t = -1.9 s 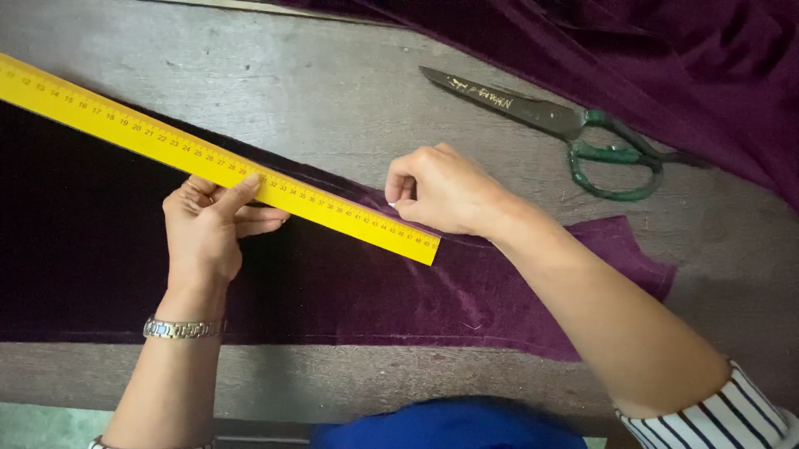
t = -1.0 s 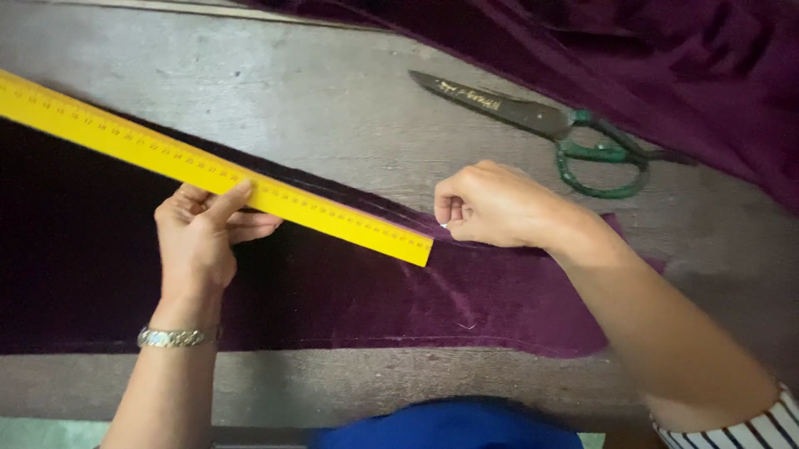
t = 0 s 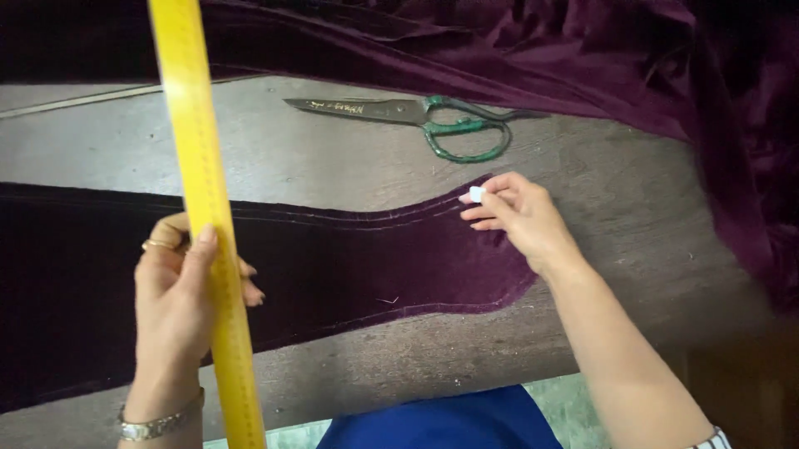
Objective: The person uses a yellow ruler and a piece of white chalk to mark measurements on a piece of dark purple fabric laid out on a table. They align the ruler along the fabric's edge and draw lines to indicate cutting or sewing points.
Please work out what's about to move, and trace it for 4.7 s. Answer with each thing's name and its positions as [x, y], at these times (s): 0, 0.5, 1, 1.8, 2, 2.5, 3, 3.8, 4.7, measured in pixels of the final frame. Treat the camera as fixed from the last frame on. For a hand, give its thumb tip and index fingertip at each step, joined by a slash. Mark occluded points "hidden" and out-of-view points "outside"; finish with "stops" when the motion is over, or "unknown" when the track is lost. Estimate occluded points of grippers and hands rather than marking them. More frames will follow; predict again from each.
yellow ruler: [205, 206] [461, 276] [470, 211] [539, 217] [536, 208] [527, 193] [523, 190] stops
white tailor's chalk: [476, 193] [557, 181] [601, 197] [582, 217] [575, 223] stops
left hand: [213, 231]/[212, 227] [434, 297]/[435, 311] [481, 226]/[459, 220] [537, 259]/[524, 216] [545, 254]/[557, 242] [562, 245]/[550, 240] [550, 249]/[547, 240] stops
right hand: [483, 194]/[479, 195] [554, 186]/[559, 185] [609, 202]/[603, 199] [592, 221]/[587, 213] [582, 227]/[577, 216] stops

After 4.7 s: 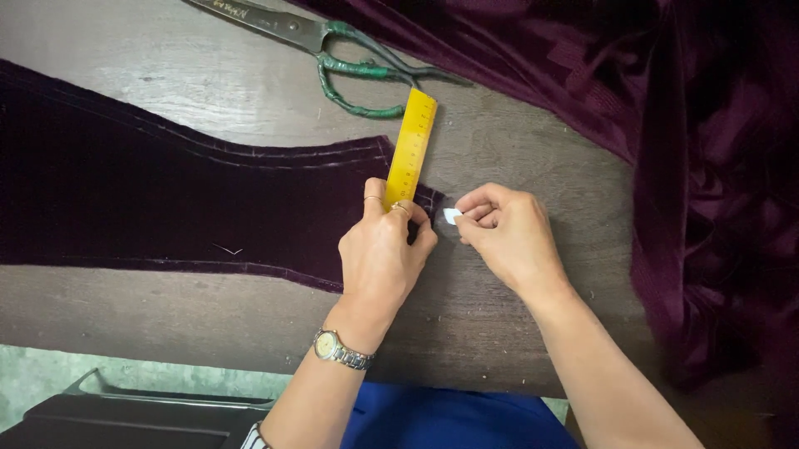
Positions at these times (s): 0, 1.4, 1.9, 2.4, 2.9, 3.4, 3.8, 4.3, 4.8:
yellow ruler: [409, 153] [390, 178] [409, 224] [414, 223] [413, 222] [413, 221] [413, 220] [392, 241] [398, 246]
left hand: [423, 231]/[419, 225] [404, 238]/[411, 215] [404, 280]/[387, 236] [405, 277]/[390, 234] [405, 275]/[390, 233] [406, 277]/[392, 227] [404, 276]/[392, 228] [379, 288]/[371, 245] [381, 296]/[376, 254]
right hand: [457, 225]/[457, 211] [451, 206]/[452, 194] [450, 205]/[448, 199] [447, 203]/[450, 198] [448, 202]/[451, 195] [446, 208]/[447, 197] [439, 224]/[440, 213] [441, 231]/[442, 221] [437, 229]/[442, 219]

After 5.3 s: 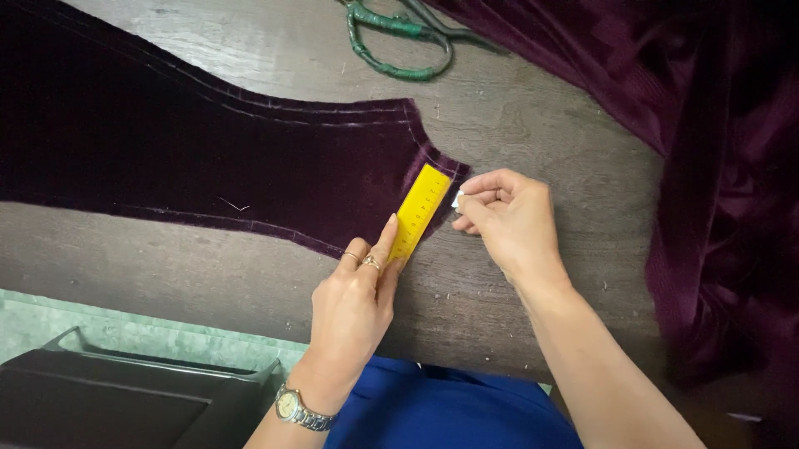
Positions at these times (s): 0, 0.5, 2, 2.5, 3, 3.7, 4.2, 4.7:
yellow ruler: [417, 215] [409, 216] [398, 226] [379, 237] [378, 235] [367, 225] [357, 237] [361, 238]
white tailor's chalk: [457, 200] [441, 224] [421, 240] [425, 238] [426, 234] [400, 253] stops
left hand: [396, 268]/[395, 220] [385, 265]/[384, 219] [370, 271]/[371, 226] [341, 273]/[351, 230] [339, 271]/[350, 230] [324, 266]/[340, 225] [311, 262]/[334, 229] [314, 265]/[332, 226]
right hand: [457, 203]/[459, 193] [442, 225]/[443, 214] [424, 239]/[422, 237] [426, 237]/[429, 231] [428, 235]/[429, 229] [399, 257]/[404, 249] [404, 256]/[410, 247] [408, 249]/[409, 245]

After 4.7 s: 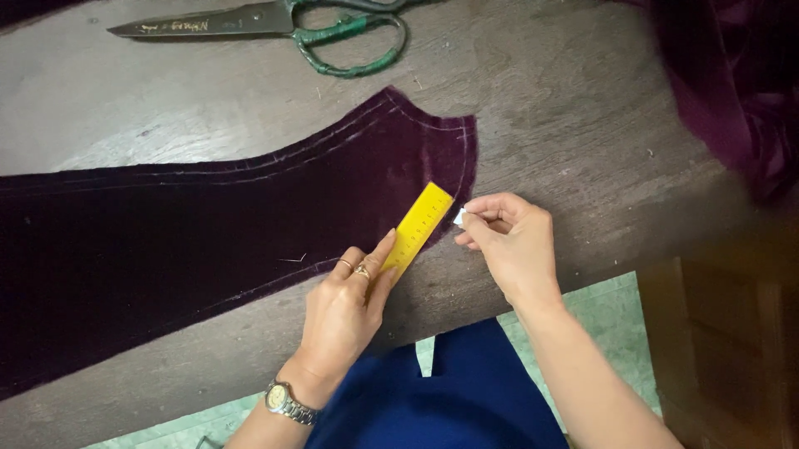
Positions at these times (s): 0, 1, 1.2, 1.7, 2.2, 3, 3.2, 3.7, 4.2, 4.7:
yellow ruler: [417, 228] [393, 225] [401, 238] [393, 246] [395, 246] [381, 240] [369, 237] [376, 249] [378, 246] [354, 230]
white tailor's chalk: [461, 218] [449, 237] [447, 239] [443, 240] [443, 240] [423, 257] [425, 256] [425, 254] [425, 252] [410, 261]
left hand: [392, 272]/[388, 232] [362, 268]/[369, 232] [370, 277]/[374, 236] [360, 284]/[364, 243] [363, 283]/[367, 244] [348, 275]/[362, 239] [334, 268]/[349, 237] [338, 276]/[354, 246] [338, 274]/[354, 245] [322, 254]/[338, 227]
right hand: [462, 216]/[461, 212] [452, 242]/[455, 234] [451, 240]/[451, 234] [446, 241]/[446, 234] [445, 240]/[446, 237] [424, 260]/[429, 251] [429, 259]/[431, 250] [427, 255]/[432, 249] [429, 255]/[432, 248] [411, 265]/[417, 258]

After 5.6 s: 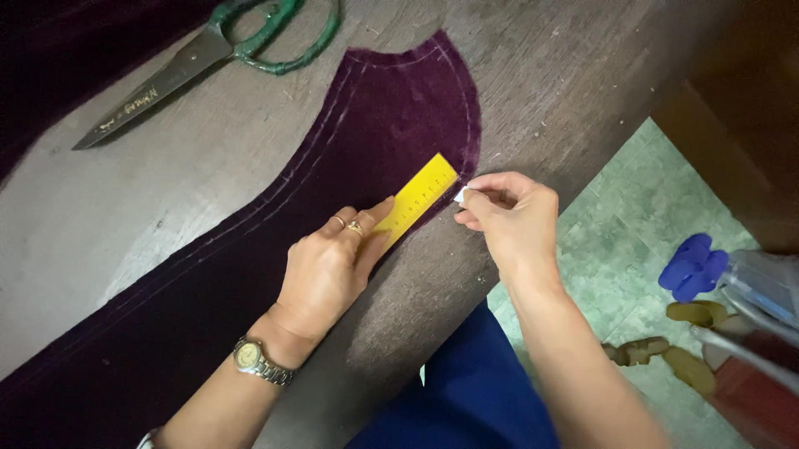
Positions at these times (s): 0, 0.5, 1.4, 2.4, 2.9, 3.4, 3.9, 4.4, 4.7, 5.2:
yellow ruler: [412, 202] [393, 202] [389, 216] [392, 215] [375, 217] [380, 222] [382, 220] [384, 218] [381, 217] [368, 231]
white tailor's chalk: [461, 196] [443, 216] [447, 210] [437, 217] [424, 231] [440, 217] [436, 217] [419, 230] [406, 241] [411, 239]
left hand: [388, 236]/[385, 218] [378, 236]/[368, 220] [371, 242]/[366, 227] [374, 240]/[367, 226] [355, 244]/[356, 225] [364, 244]/[356, 234] [367, 240]/[360, 231] [368, 241]/[359, 233] [362, 242]/[362, 227] [341, 266]/[344, 247]
right hand: [465, 196]/[466, 189] [444, 216]/[449, 209] [448, 210]/[452, 203] [438, 213]/[444, 207] [426, 233]/[430, 224] [441, 217]/[448, 208] [438, 218]/[445, 209] [417, 228]/[425, 220] [403, 240]/[410, 231] [412, 240]/[417, 231]

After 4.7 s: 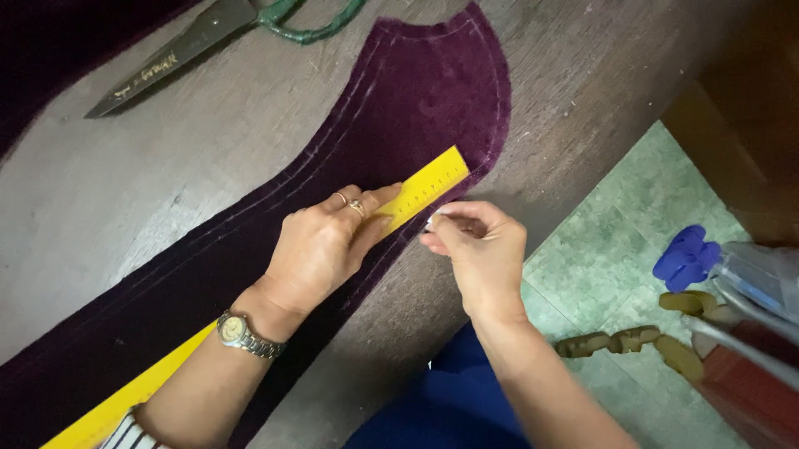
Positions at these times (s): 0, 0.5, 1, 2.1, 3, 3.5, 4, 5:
yellow ruler: [412, 196] [399, 210] [400, 209] [388, 227] [389, 228] [275, 274] [263, 280] [377, 230]
white tailor's chalk: [432, 222] [438, 220] [437, 217] [433, 224] [394, 267] [422, 263] [495, 141] outside
left hand: [392, 221]/[392, 206] [370, 246]/[373, 227] [376, 243]/[371, 232] [359, 264]/[366, 236] [359, 264]/[362, 241] [263, 317]/[256, 285] [248, 327]/[231, 292] [404, 259]/[373, 252]
right hand: [430, 221]/[436, 212] [439, 221]/[443, 213] [439, 218]/[440, 210] [434, 225]/[437, 218] [396, 271]/[395, 261] [430, 271]/[429, 255] [498, 149]/[499, 147] outside

